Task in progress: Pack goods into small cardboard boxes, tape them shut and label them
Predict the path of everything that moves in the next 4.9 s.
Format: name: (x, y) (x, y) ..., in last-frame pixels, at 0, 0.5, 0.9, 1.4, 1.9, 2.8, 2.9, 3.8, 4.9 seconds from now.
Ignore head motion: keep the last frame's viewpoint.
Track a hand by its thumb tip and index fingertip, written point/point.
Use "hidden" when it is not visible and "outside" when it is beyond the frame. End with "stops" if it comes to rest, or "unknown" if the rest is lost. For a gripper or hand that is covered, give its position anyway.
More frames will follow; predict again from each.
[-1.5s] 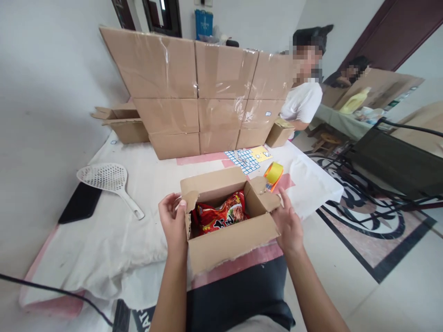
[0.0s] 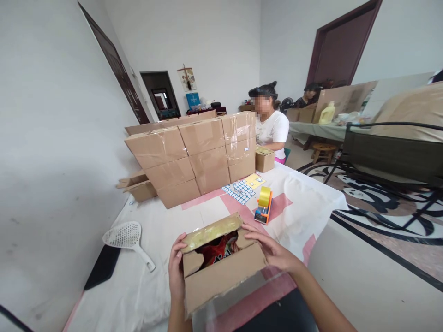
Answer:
small cardboard box with taped flaps: (220, 263) (218, 254) (218, 254) (219, 254) (219, 253) (219, 252) (221, 252) (222, 248) (207, 231)
left hand: (180, 250)/(185, 249) (185, 248)/(186, 250) (186, 250)/(186, 249) (183, 249)/(186, 248) (182, 252)/(184, 239) (184, 249)/(188, 246) (185, 249)/(191, 245) (228, 258)/(224, 239) (208, 240)/(205, 223)
right hand: (261, 258)/(244, 238) (246, 236)/(240, 232) (246, 236)/(240, 228) (247, 239)/(248, 220) (247, 240)/(244, 222) (249, 242)/(245, 225) (249, 242)/(245, 225) (248, 242)/(244, 224) (260, 205)/(258, 203)

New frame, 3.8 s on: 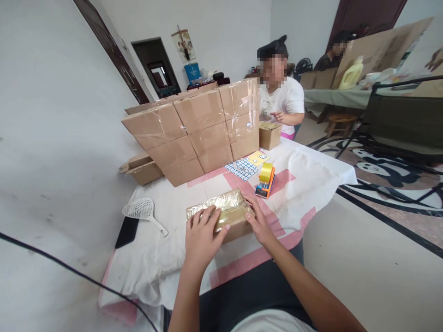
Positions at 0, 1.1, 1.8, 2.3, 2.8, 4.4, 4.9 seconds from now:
small cardboard box with taped flaps: (220, 218) (208, 204) stops
orange and blue tape dispenser with yellow tape: (265, 180) (261, 186) (258, 241) (257, 249) (259, 233) (269, 220) (267, 224)
left hand: (227, 226)/(224, 210) (210, 211)/(207, 198) (252, 243)/(241, 209) (253, 248)/(243, 214) (255, 246)/(257, 253) (259, 248)/(256, 259) (261, 252)/(257, 261)
right hand: (246, 212)/(243, 197) (261, 180)/(259, 178) (259, 233)/(247, 215) (262, 238)/(250, 223) (270, 226)/(257, 219) (285, 204)/(275, 211) (282, 205)/(277, 214)

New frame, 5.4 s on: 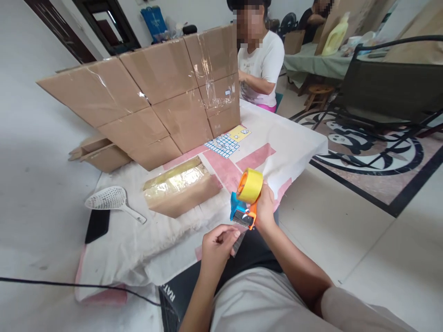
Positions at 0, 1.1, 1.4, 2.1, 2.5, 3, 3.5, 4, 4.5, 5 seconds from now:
orange and blue tape dispenser with yellow tape: (246, 197) (241, 199) (236, 204) (236, 206) (238, 206) stops
left hand: (240, 229)/(238, 233) (233, 227)/(227, 243) (234, 228)/(228, 241) (238, 235)/(234, 242) (239, 235)/(239, 241) (240, 241)/(232, 250) (240, 240)/(235, 248) (232, 235)/(237, 246) (231, 234)/(237, 249) (236, 234)/(233, 253)
right hand: (263, 179)/(258, 188) (258, 180)/(251, 188) (249, 182)/(243, 190) (251, 185)/(244, 191) (250, 188)/(248, 193) (253, 186)/(247, 194) (252, 185)/(247, 195) (252, 184)/(247, 192) (253, 185)/(248, 193) (252, 188)/(248, 195)

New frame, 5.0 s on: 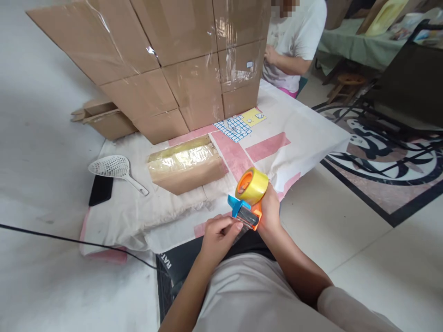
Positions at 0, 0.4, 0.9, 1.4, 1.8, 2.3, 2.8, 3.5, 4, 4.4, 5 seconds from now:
small cardboard box with taped flaps: (186, 165) (186, 165) (186, 165) (186, 165) (186, 165) (186, 165) (185, 162) (184, 162) (183, 162) (173, 162) (164, 168)
orange and blue tape dispenser with yellow tape: (248, 196) (264, 149) (257, 136) stops
small piece of clear tape: hidden (197, 205) (183, 202) (188, 203) (176, 200) (196, 142) (199, 135) hidden hidden hidden hidden
small blue-edged label sticker: hidden hidden hidden hidden hidden hidden hidden hidden hidden (236, 113) (199, 165)
left hand: (239, 220)/(233, 237) (195, 208)/(200, 209) (184, 201)/(187, 195) (184, 205)/(188, 204) (181, 204)/(185, 200) (178, 186)/(175, 178) (209, 167)/(209, 151) (212, 166)/(210, 154) (211, 165)/(211, 153) (199, 165)/(200, 156) (186, 180)/(187, 169)
right hand: (263, 176)/(257, 183) (281, 132)/(269, 136) (259, 140)/(267, 134) (178, 195)/(175, 200) (171, 199)/(171, 201) (199, 144)/(202, 148) (199, 137)/(205, 141) (247, 104)/(247, 104) (251, 119)/(250, 121) (238, 116)/(238, 116) (200, 165)/(202, 169)

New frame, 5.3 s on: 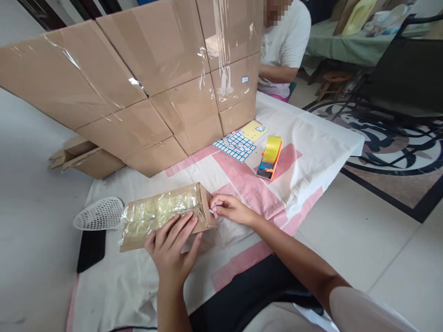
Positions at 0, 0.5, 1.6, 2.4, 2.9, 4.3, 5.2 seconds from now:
small cardboard box with taped flaps: (167, 215) (172, 208) (168, 205) (163, 207) (253, 97) (272, 91) (272, 92)
right hand: (212, 210)/(212, 210) (211, 204)/(211, 206) (208, 207)/(212, 207) (211, 213)/(201, 206) (273, 176)/(286, 141) (273, 103)/(274, 104) (277, 108)/(275, 106)

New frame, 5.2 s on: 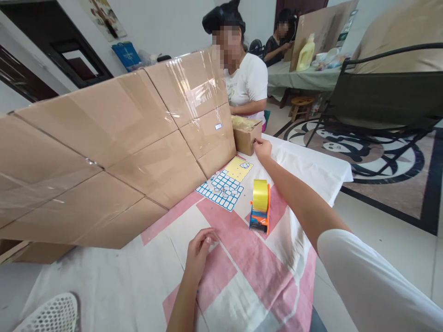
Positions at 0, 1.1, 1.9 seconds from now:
left hand: (210, 236)/(215, 232) (212, 236)/(218, 235) (179, 255)/(177, 274)
right hand: (256, 144)/(254, 141) (250, 147)/(248, 143) (166, 236)/(165, 237)

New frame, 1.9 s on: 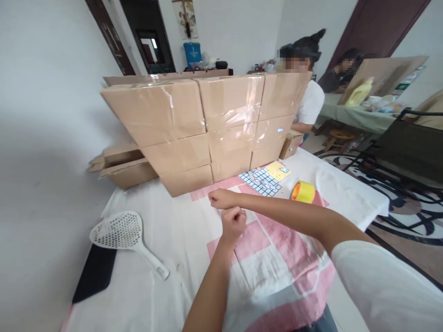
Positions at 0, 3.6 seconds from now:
open plain cardboard box: (126, 167) (51, 160)
left hand: (239, 211)/(235, 223) (83, 184)/(87, 183)

